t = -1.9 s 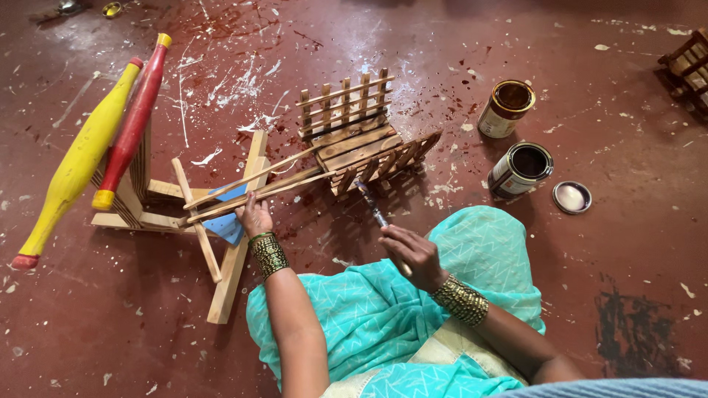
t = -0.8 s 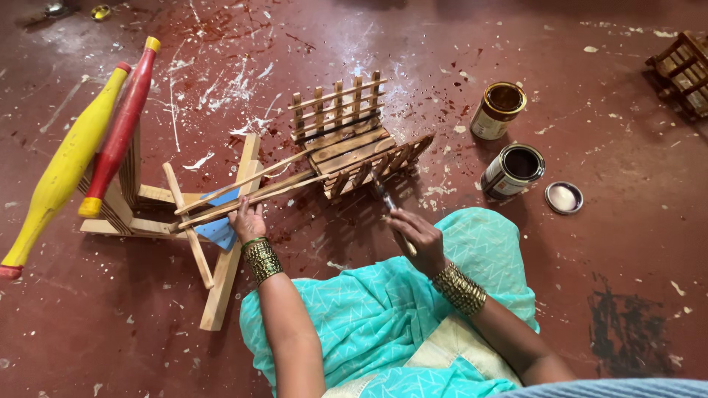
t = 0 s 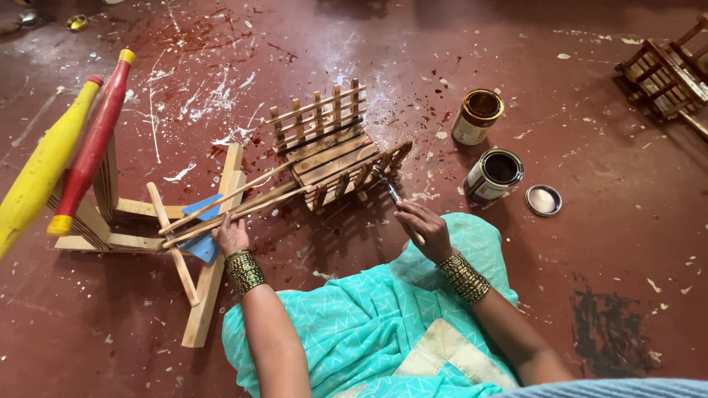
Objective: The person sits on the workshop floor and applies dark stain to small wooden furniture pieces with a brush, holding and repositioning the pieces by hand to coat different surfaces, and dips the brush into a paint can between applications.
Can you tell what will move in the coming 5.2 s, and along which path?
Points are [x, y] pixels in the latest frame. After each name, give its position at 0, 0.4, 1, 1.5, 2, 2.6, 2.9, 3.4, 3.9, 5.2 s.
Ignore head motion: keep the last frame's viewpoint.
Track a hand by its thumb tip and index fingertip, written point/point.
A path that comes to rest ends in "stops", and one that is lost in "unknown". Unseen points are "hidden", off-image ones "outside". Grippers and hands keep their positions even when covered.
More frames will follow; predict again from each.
long-handled paintbrush: [399, 203] [401, 203] [426, 194] [414, 194] [412, 201] [432, 122] [372, 126] [351, 140] [376, 124] [396, 106]
right hand: [401, 220]/[398, 213] [405, 221]/[401, 214] [428, 209]/[426, 204] [417, 205]/[416, 199] [413, 216]/[412, 210] [458, 103]/[464, 94] [387, 99]/[387, 95] [363, 112]/[360, 110] [382, 104]/[382, 98] [403, 91]/[403, 80]

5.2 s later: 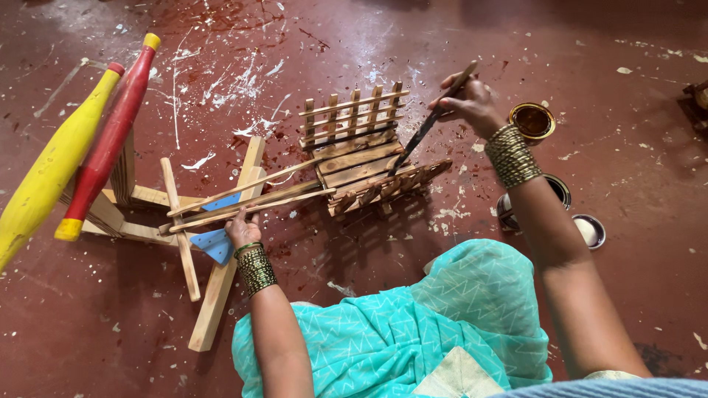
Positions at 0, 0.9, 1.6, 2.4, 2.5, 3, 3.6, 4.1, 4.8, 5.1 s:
long-handled paintbrush: [435, 115] [466, 114] [475, 112] [505, 122] [511, 144] [398, 246] [383, 249] [384, 245] [399, 151] [369, 149]
left hand: [239, 198]/[234, 193] [241, 197]/[234, 195] [239, 198]/[235, 194] [240, 193]/[236, 190] [242, 194]/[238, 190] [250, 192]/[239, 187] [250, 191]/[239, 187] [250, 192]/[238, 187] [257, 195]/[242, 191] [252, 190]/[239, 186]
right hand: [445, 99]/[446, 87] [470, 99]/[474, 88] [477, 99]/[483, 86] [516, 115]/[528, 107] [521, 145]/[536, 140] [409, 269]/[406, 261] [390, 270]/[387, 262] [390, 267]/[385, 260] [420, 136]/[422, 123] [378, 120]/[385, 108]

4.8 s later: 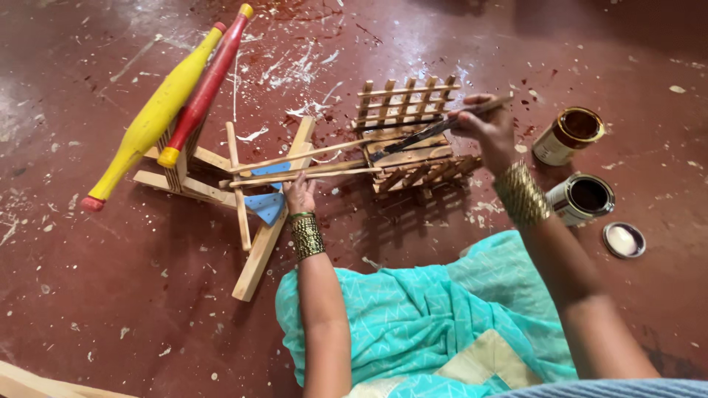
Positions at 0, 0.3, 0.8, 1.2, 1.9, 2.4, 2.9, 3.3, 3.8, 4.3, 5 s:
long-handled paintbrush: [440, 127] [411, 129] [411, 127] [420, 118] [444, 113] [438, 112] [444, 121] [450, 110] [460, 109] [480, 109] [495, 103]
right hand: [462, 113]/[465, 102] [423, 101]/[430, 93] [418, 100]/[422, 92] [427, 93]/[433, 84] [442, 95]/[451, 81] [435, 94]/[442, 80] [444, 100]/[454, 87] [454, 91]/[462, 79] [458, 94]/[470, 80] [474, 92]/[484, 77] [505, 87]/[516, 79]

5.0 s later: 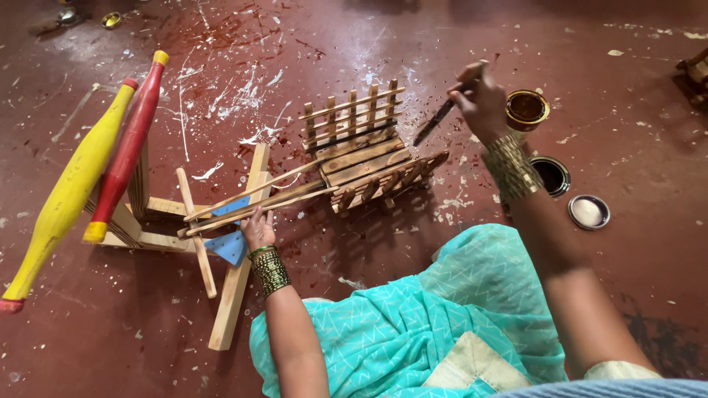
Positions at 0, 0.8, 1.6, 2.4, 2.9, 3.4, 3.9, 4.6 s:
long-handled paintbrush: [448, 105] [416, 217] [457, 199] [445, 121] [450, 113] stops
right hand: [454, 87]/[463, 78] [419, 233]/[417, 229] [458, 203]/[462, 196] [453, 95]/[453, 92] [450, 92]/[453, 86] [460, 82]/[463, 74] [460, 84]/[463, 73] [462, 88]/[463, 75]

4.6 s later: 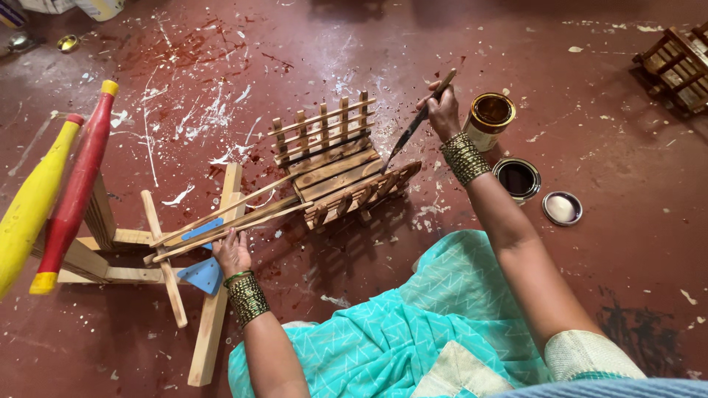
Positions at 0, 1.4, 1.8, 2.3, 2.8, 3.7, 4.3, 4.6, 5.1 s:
long-handled paintbrush: [420, 117] [421, 129] [423, 125] [424, 112] [435, 110] [599, 184] [558, 184] [564, 182] [592, 180]
right hand: [429, 95]/[429, 82] [428, 105]/[436, 89] [423, 108]/[429, 91] [425, 94]/[428, 67] [433, 92]/[438, 77] [635, 182]/[639, 185] [561, 177]/[566, 177] [569, 177]/[573, 176] [605, 175]/[609, 175]

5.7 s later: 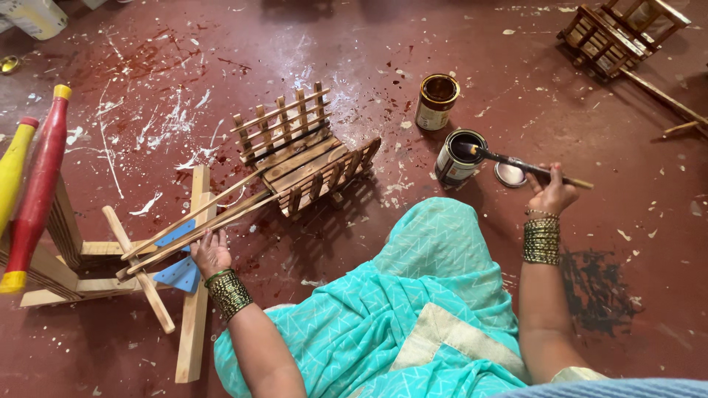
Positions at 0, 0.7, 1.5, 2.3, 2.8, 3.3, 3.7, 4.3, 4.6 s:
long-handled paintbrush: [525, 167] [520, 168] [495, 168] [484, 154] [474, 150] [352, 209] [333, 232] [325, 240] [327, 235]
right hand: [560, 158]/[555, 161] [542, 162]/[546, 161] [529, 165]/[507, 152] [519, 144]/[502, 140] [503, 142]/[491, 137] [357, 216]/[350, 209] [345, 245]/[329, 238] [341, 256]/[323, 246] [341, 251]/[325, 242]

